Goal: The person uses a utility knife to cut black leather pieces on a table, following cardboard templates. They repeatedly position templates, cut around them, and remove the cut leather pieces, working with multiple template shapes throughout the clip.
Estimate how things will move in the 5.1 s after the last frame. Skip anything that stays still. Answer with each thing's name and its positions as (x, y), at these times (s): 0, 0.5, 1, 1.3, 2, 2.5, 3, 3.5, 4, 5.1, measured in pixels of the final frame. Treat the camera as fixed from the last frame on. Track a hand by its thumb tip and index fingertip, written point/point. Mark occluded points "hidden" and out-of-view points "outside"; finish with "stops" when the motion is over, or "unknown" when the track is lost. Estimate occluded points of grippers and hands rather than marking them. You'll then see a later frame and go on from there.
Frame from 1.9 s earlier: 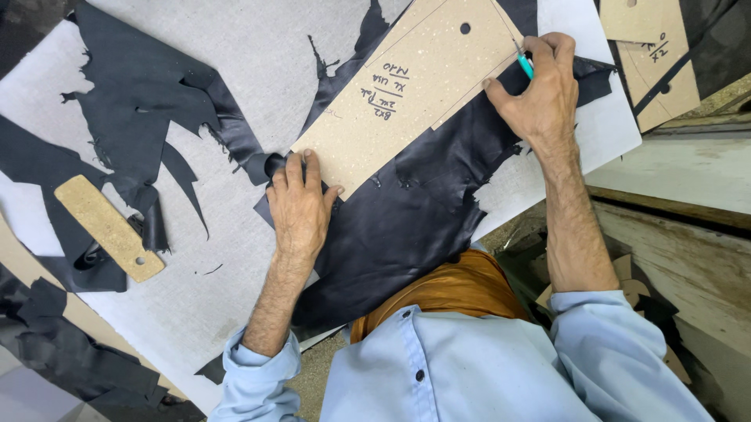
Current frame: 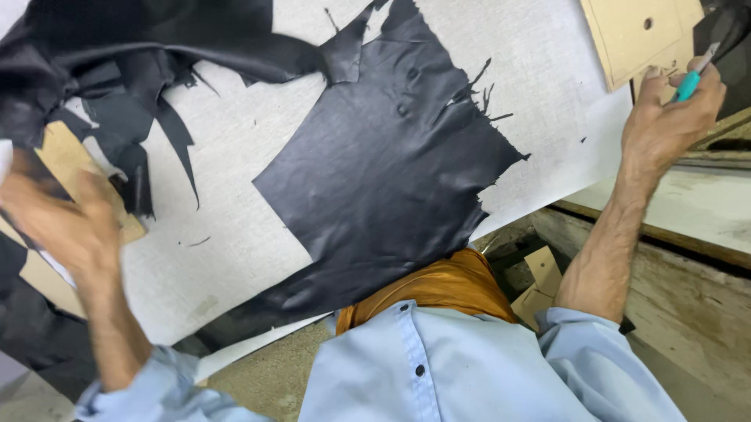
cardboard template with handwritten size labels: (640, 26) (628, 38) (628, 38) (628, 38) (628, 38) outside outside (374, 131) (376, 167) (396, 154)
teal utility knife: (692, 80) (599, 57) (504, 34) (479, 209) (517, 229) (678, 88) (670, 85) (479, 225) (525, 169) (524, 154)
black leather piece with a long narrow tail: (381, 170) (390, 178) (375, 141) (381, 141) (367, 139) (363, 102) stops
left hand: (90, 176)/(30, 162) (254, 316)/(246, 317) (218, 245)/(202, 235) (239, 221)/(214, 203) (458, 135)/(429, 58) (501, 138)/(456, 73) (329, 215)/(265, 198) (377, 240)/(363, 216) (296, 209)/(296, 194) (360, 247)/(326, 230)
right hand: (658, 71)/(691, 55) (416, 50)/(433, 35) (483, 29)/(496, 11) (455, 207)/(475, 192) (489, 228)/(497, 219) (655, 69)/(654, 61) (681, 42)/(688, 63) (443, 241)/(440, 238) (500, 163)/(503, 144) (518, 150)/(514, 145)

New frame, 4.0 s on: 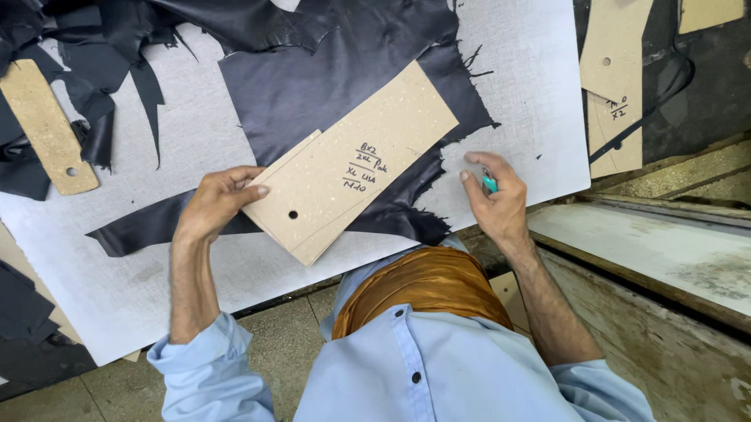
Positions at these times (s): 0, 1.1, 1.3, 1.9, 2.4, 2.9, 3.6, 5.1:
cardboard template with handwritten size labels: (350, 162) (367, 148) (371, 146) (370, 132) stops
teal utility knife: (489, 183) (490, 169) (493, 171) (504, 156) (497, 160) (488, 167) (470, 33) (494, 142)
left hand: (264, 191)/(268, 178) (324, 240)/(292, 217) (325, 236)/(299, 215) (327, 218)/(306, 195) (322, 214)/(289, 177) (303, 194)/(267, 157) (330, 183)/(291, 147) (350, 182)/(307, 140)
right hand: (466, 174)/(471, 157) (486, 165)/(482, 160) (488, 167)/(482, 154) (496, 155)/(489, 146) (492, 156)/(487, 151) (487, 162)/(482, 162) (449, 59)/(460, 57) (474, 139)/(472, 112)

